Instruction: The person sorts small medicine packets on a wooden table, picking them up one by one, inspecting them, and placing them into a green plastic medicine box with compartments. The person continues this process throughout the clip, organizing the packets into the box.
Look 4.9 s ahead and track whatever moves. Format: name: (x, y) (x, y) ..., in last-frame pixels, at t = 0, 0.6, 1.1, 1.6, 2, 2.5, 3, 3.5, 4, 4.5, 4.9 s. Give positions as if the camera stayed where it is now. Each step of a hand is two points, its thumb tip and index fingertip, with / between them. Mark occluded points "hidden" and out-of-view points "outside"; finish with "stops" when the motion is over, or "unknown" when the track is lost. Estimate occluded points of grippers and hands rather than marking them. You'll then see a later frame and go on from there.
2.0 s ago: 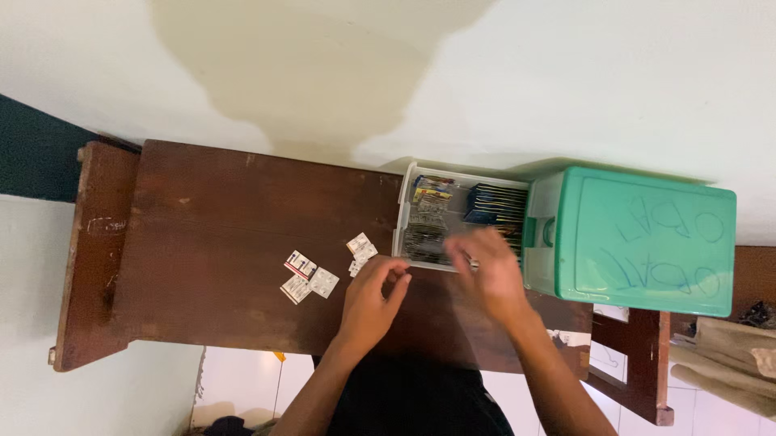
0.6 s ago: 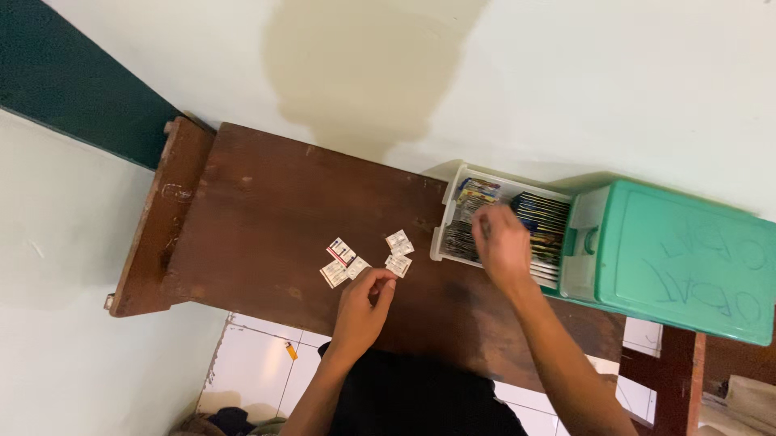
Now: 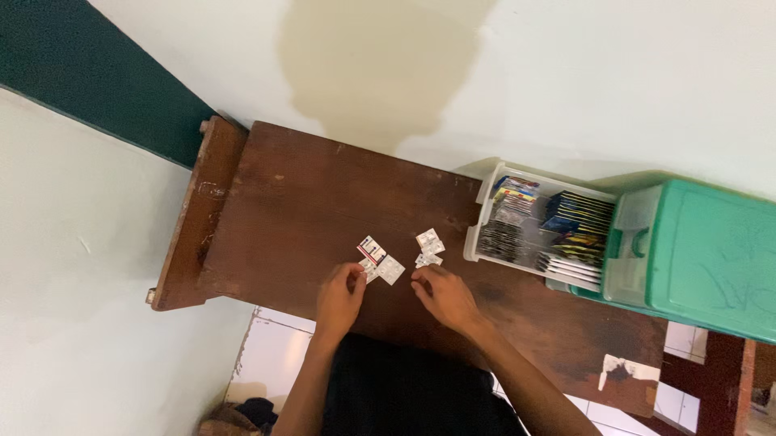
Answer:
silver foil medicine packet: (367, 271) (367, 271) (391, 276) (411, 279) (435, 273) (462, 269) (506, 283) (521, 288) (522, 284) (557, 245) (545, 213)
silver foil medicine packet: (390, 270) (388, 273) (402, 279) (447, 289) (472, 292) (466, 302) stops
left hand: (363, 273)/(361, 270) (369, 284)/(356, 262) (387, 288)/(383, 271) (409, 281)/(406, 273) (433, 273)/(429, 268) (457, 268)/(455, 264) (502, 286)/(505, 278) (520, 292)/(516, 284) (520, 290)/(516, 290) (482, 274)/(484, 271) (459, 268)/(464, 266)
right hand: (416, 286)/(418, 279) (395, 288)/(407, 263) (401, 294)/(410, 270) (444, 297)/(458, 282) (473, 301)/(476, 289) (475, 321)/(482, 301) (518, 303)/(504, 302) (523, 310)/(529, 289) (521, 299)/(515, 295) (557, 251)/(559, 246) (560, 220)/(563, 212)

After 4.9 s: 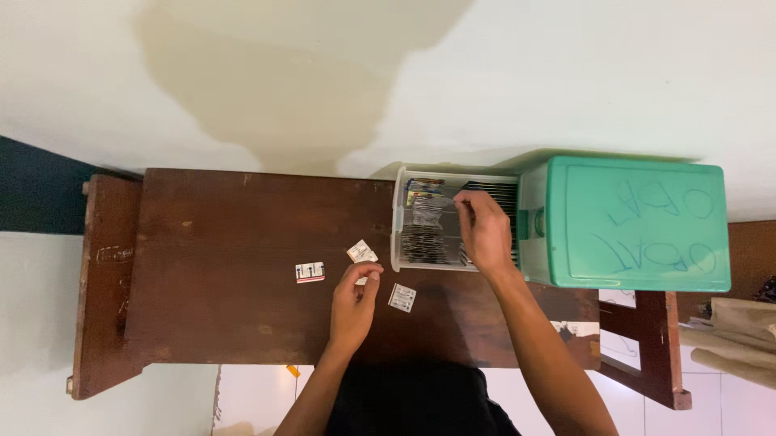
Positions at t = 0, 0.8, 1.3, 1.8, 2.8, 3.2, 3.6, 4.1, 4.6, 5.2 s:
silver foil medicine packet: (446, 199) (438, 196) (430, 201) (427, 202) hidden hidden hidden hidden hidden hidden
left hand: (376, 273)/(383, 269) (365, 273)/(372, 269) (364, 274)/(371, 270) (364, 277)/(370, 273) (367, 281)/(373, 277) (365, 283)/(372, 281) (358, 287)/(365, 285) (352, 290)/(359, 288) (357, 291)/(363, 289) (374, 288)/(377, 281)
right hand: (461, 203)/(461, 195) (455, 200)/(453, 192) (443, 208)/(442, 202) (441, 212)/(440, 202) (422, 280)/(420, 274) (421, 304)/(424, 290) (411, 308)/(419, 279) (408, 306)/(414, 286) (403, 307)/(409, 294) (411, 303)/(418, 297)

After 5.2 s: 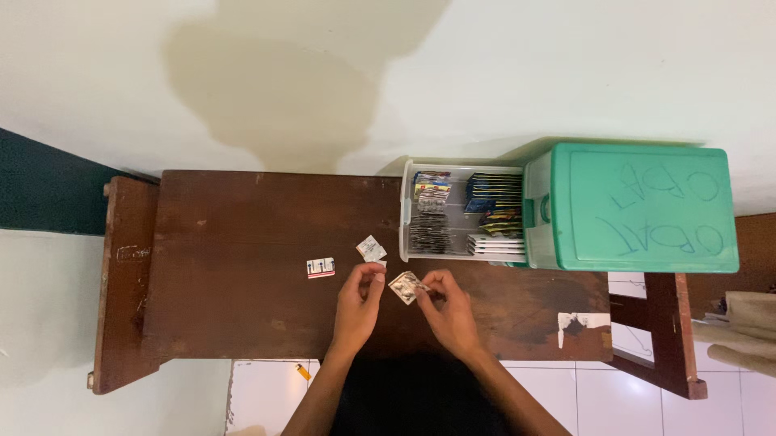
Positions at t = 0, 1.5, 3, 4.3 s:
silver foil medicine packet: (406, 287) (473, 269) (437, 190) (427, 176)
left hand: (381, 276)/(384, 270) (445, 279)/(441, 276) (385, 281)/(387, 276) (371, 275)/(372, 271)
right hand: (418, 291)/(425, 284) (469, 270)/(468, 252) (450, 188)/(450, 183) (445, 192)/(439, 182)

